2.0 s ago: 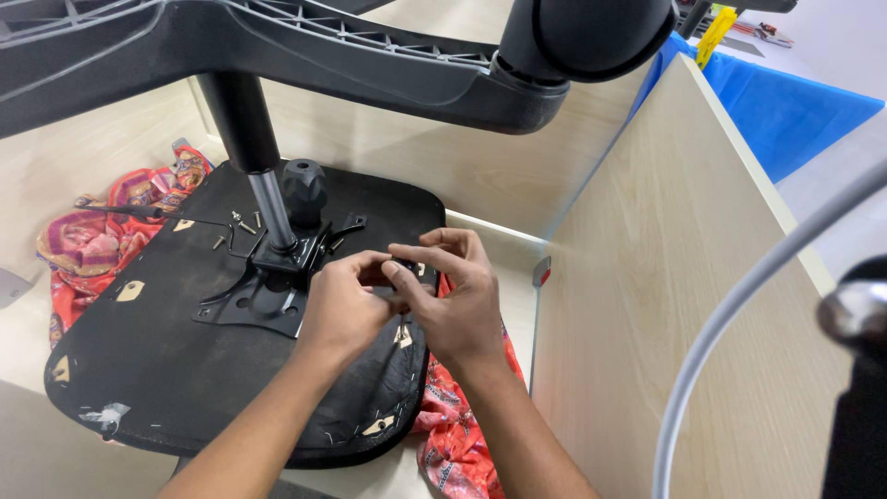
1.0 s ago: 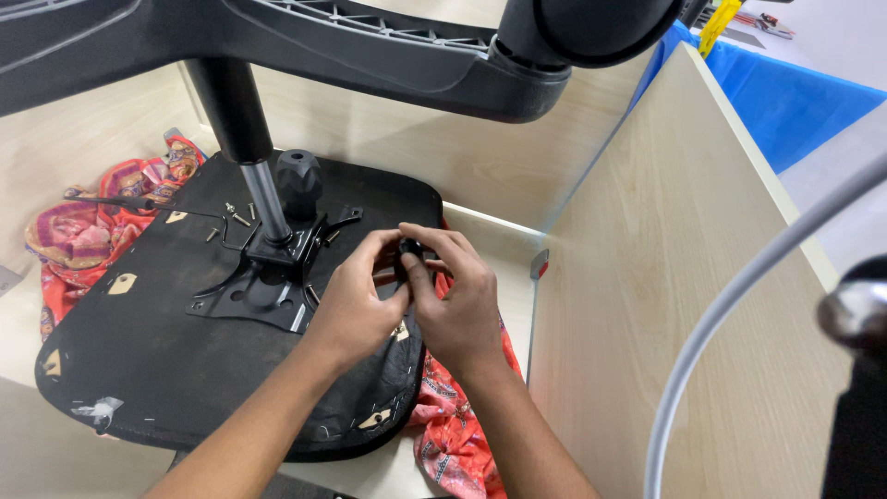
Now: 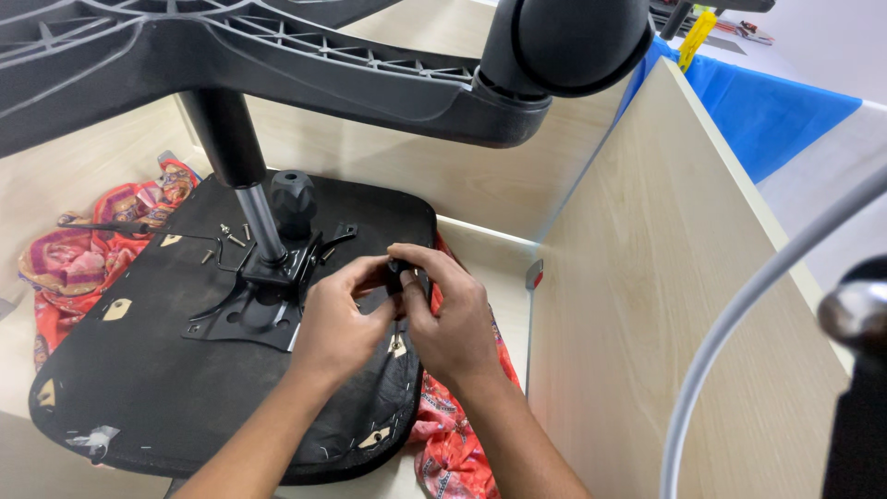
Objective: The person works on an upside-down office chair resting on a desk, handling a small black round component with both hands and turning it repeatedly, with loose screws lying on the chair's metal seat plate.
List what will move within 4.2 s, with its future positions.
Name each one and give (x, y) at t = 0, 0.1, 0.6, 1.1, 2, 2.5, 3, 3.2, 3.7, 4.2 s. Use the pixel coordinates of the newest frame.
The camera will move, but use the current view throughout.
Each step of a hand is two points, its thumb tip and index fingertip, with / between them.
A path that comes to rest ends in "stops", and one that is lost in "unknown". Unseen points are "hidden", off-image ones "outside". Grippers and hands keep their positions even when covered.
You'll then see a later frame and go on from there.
left hand: (405, 294)/(399, 261) (405, 298)/(381, 271) (406, 299)/(387, 276) (421, 294)/(396, 263) (407, 301)/(407, 257) (402, 292)/(391, 266) (399, 301)/(383, 274) (411, 311)/(417, 267) (412, 303)/(408, 263) (401, 299)/(416, 264)
right hand: (401, 271)/(394, 244) (386, 284)/(391, 254) (389, 285)/(398, 259) (395, 283)/(403, 259) (388, 288)/(399, 262) (391, 277)/(398, 250) (393, 290)/(397, 260) (396, 274)/(392, 255) (398, 279)/(397, 246) (411, 272)/(395, 245)

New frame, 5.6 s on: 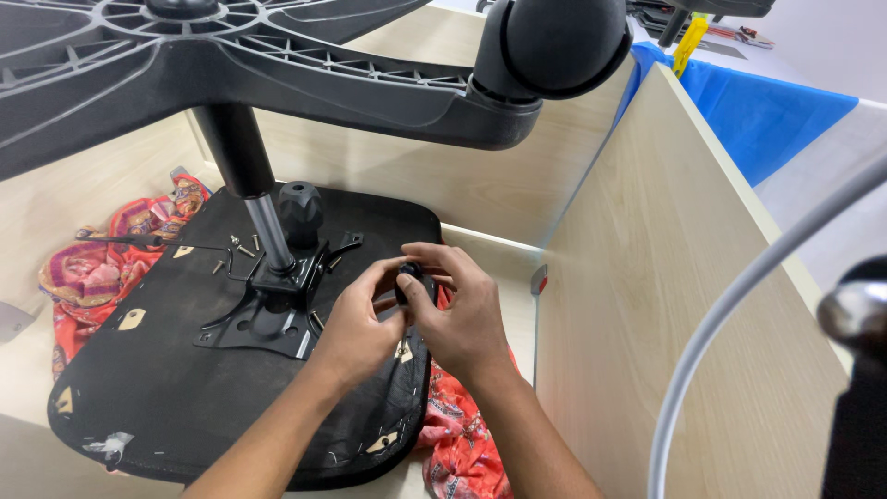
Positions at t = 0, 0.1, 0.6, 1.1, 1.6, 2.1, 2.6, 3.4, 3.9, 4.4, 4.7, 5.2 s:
left hand: (419, 299)/(417, 267) (418, 296)/(416, 259) (414, 298)/(409, 264) (411, 298)/(408, 267) (404, 310)/(392, 276) (414, 311)/(397, 280) (411, 301)/(403, 269) (417, 301)/(391, 277) (416, 310)/(418, 271) (425, 304)/(424, 269) (415, 312)/(397, 289) (425, 304)/(407, 273)
right hand: (404, 277)/(406, 249) (411, 274)/(407, 252) (405, 277)/(401, 254) (402, 281)/(392, 258) (397, 288)/(394, 262) (390, 294)/(390, 269) (405, 285)/(412, 261) (396, 292)/(405, 262) (407, 295)/(404, 268) (409, 288)/(403, 257) (396, 299)/(397, 272) (401, 301)/(401, 270)

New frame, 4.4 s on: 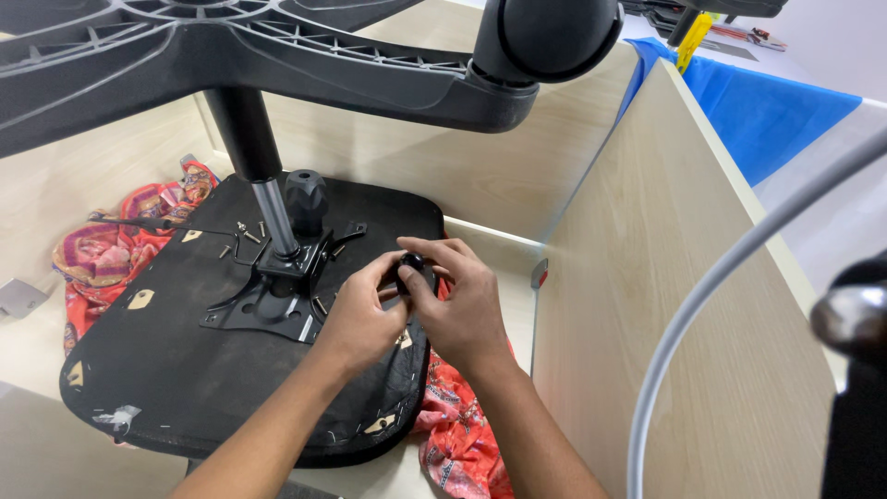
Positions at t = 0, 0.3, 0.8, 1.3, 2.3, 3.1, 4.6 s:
left hand: (424, 289)/(424, 256) (415, 298)/(397, 276) (425, 289)/(407, 259) (413, 284)/(405, 254) (416, 286)/(416, 253) (414, 285)/(411, 252) (411, 284)/(405, 264)

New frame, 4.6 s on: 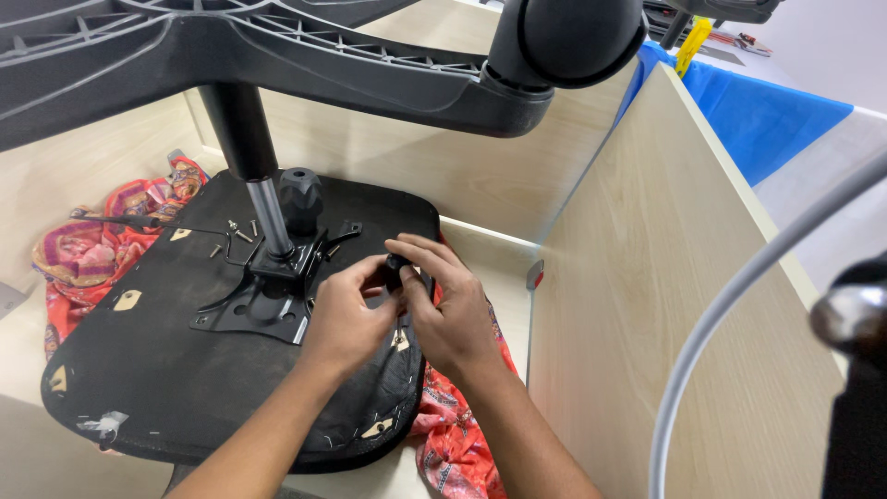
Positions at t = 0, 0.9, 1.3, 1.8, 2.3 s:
left hand: (411, 287)/(404, 266) (408, 287)/(403, 258) (414, 281)/(411, 242) (410, 289)/(405, 256) (411, 296)/(390, 271)
right hand: (402, 267)/(390, 240) (401, 266)/(395, 244) (409, 269)/(398, 239) (402, 269)/(397, 247) (388, 280)/(390, 251)

